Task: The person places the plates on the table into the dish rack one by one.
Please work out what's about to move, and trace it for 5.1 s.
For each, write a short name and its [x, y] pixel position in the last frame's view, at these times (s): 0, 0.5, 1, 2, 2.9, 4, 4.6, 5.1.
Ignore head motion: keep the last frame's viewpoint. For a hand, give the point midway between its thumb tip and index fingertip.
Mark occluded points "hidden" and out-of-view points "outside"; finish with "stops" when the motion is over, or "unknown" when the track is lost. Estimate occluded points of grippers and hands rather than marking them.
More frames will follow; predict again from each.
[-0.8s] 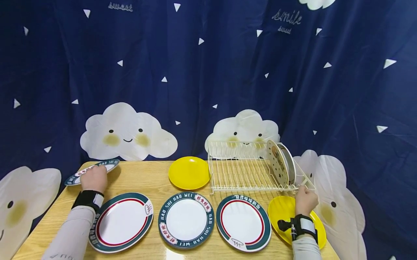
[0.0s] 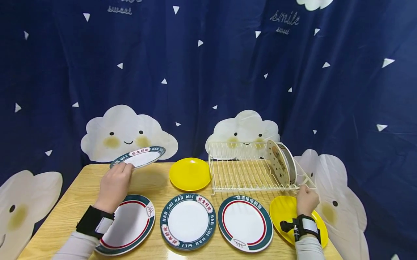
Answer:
white plate with teal lettered rim: [138, 158] [176, 164] [208, 182] [218, 190] [251, 171] [273, 152] [275, 159] [275, 161]
left hand: [134, 169] [165, 177] [193, 194] [201, 202] [207, 194] [217, 178] stops
right hand: [304, 191] [291, 184] [248, 185] [245, 193] [276, 180] [291, 159] [285, 161] [283, 163]

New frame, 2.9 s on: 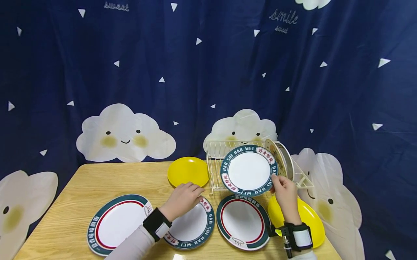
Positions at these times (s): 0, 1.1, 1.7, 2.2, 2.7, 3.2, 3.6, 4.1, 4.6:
white plate with teal lettered rim: [250, 170] [272, 151] [273, 159] [273, 160] stops
left hand: [206, 193] [215, 178] stops
right hand: [274, 179] [290, 158] [283, 160] [281, 163] [282, 166] [284, 172] [283, 175] [294, 183] [296, 187]

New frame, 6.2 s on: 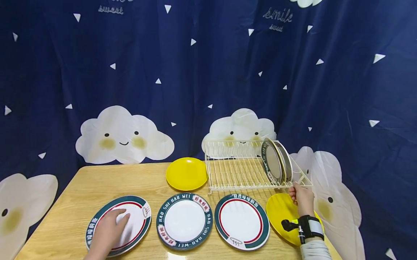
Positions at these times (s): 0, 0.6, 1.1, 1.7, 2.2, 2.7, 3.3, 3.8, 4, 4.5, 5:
white plate with teal rim and red ring: [120, 226] [120, 226] [120, 225] [120, 224] [124, 212] [151, 193] [190, 196] [203, 198] [209, 197] [232, 187] [261, 170]
left hand: [129, 213] [90, 231] unknown
right hand: [294, 185] [293, 185] [293, 185] [293, 185] [293, 185] [270, 186] [223, 204] [229, 204] [235, 200] [258, 191] [284, 179]

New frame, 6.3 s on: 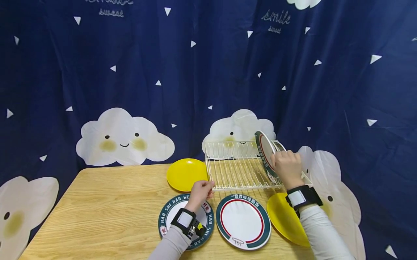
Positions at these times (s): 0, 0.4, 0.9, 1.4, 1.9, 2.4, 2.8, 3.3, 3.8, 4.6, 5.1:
left hand: [216, 184] [215, 183] [216, 183] [216, 183] [215, 182] [215, 182] [216, 182] [215, 182] [215, 184] [173, 199] [163, 215]
right hand: [279, 155] [275, 158] [272, 164] [272, 168] [274, 172] [276, 173] [291, 170] [297, 183] stops

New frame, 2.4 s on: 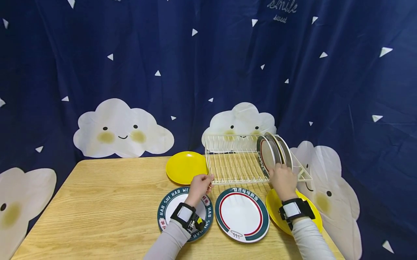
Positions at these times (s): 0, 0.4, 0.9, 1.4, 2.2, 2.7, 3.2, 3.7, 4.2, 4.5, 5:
white plate with teal lettered rim: [186, 214] [186, 214] [186, 214] [186, 214] [186, 214] [186, 214] [185, 215] [179, 211] [176, 200] [182, 188] [204, 182]
left hand: [215, 177] [215, 177] [215, 177] [214, 178] [173, 193] [163, 208] [164, 211] [158, 205] [154, 195] [159, 186] [181, 180]
right hand: [277, 168] [291, 166] [297, 179] [295, 179] [295, 179] [295, 178] [295, 178] [296, 179] [291, 180] [276, 178] [243, 185]

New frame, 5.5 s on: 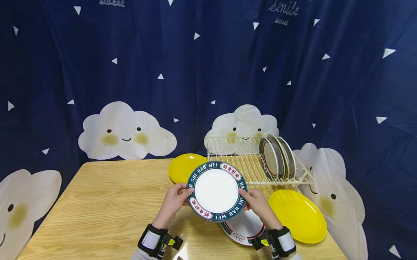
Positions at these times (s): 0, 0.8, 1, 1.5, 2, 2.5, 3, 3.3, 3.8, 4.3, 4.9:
white plate with teal lettered rim: [217, 191] [243, 181] [253, 176] [270, 161] [266, 148] [266, 155] [265, 158] stops
left hand: [194, 188] [208, 182] [211, 178] [216, 177] stops
right hand: [241, 195] [267, 185] [277, 181] [294, 173] [282, 155] [273, 153] [271, 159] [269, 162] [270, 166] [273, 170] [279, 169]

